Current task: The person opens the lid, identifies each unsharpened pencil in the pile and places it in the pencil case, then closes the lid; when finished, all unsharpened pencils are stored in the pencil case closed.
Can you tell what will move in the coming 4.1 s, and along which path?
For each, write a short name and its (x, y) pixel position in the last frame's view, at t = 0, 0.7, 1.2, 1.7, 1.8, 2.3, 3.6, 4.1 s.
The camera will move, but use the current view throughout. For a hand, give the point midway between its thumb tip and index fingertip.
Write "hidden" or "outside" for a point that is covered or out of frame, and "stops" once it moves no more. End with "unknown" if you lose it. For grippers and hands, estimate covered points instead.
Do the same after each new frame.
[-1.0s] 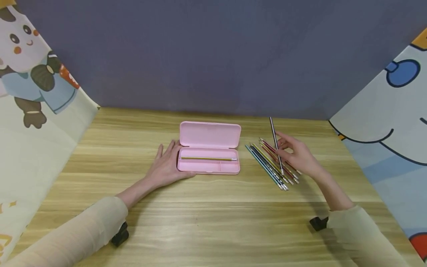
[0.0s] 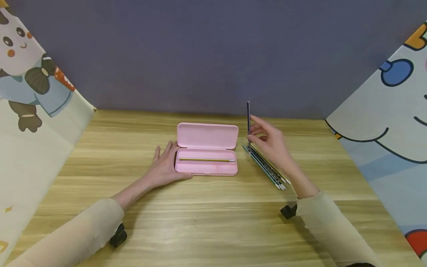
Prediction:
dark blue striped pencil: (249, 128) (222, 134) (214, 143) (207, 150) (207, 151) (206, 155) stops
right hand: (251, 126) (224, 134) (214, 143) (208, 150) (208, 151) (206, 156) (236, 151) unknown

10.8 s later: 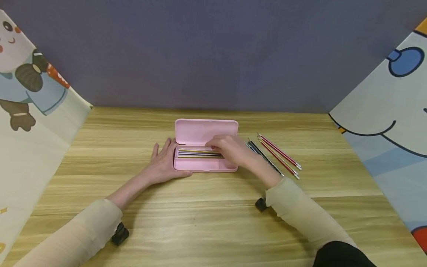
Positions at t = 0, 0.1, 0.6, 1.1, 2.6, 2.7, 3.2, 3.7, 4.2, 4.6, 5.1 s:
black striped pencil: (268, 163) (268, 163) (268, 163) (268, 163) (268, 163) (268, 163) (269, 163) (268, 161) (266, 156) (261, 145) (227, 127)
right hand: (211, 148) (214, 146) (248, 133) (267, 140) (265, 159) (265, 160) (266, 160) (267, 158) (267, 153) (259, 140) (228, 127)

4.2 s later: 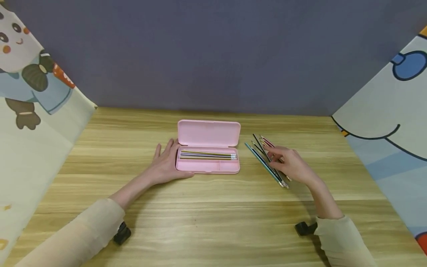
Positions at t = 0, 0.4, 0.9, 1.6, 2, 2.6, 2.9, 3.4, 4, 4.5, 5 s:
black striped pencil: (268, 158) (263, 147) (229, 128) (210, 139) (207, 149) stops
right hand: (269, 155) (261, 142) (230, 129) (210, 139) (209, 149) (215, 150) (215, 149) (229, 144) (256, 154) (260, 159) (260, 160)

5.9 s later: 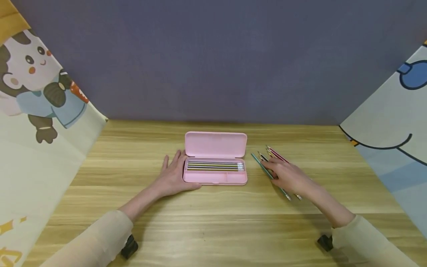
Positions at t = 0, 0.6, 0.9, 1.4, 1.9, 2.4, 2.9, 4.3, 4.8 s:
teal pencil: (270, 176) (270, 176) (270, 176) (270, 177) (271, 174) (271, 166) (264, 157) (222, 148) (216, 159)
right hand: (269, 172) (270, 172) (271, 173) (271, 173) (271, 169) (271, 162) (267, 154) (223, 149) (219, 159)

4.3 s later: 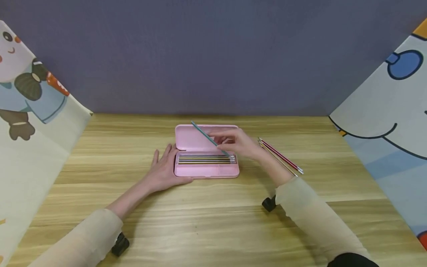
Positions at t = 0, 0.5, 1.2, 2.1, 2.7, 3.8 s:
teal pencil: (213, 141) (208, 152) (207, 160) stops
right hand: (215, 142) (211, 152) (210, 158) (238, 116) (235, 119) (230, 130)

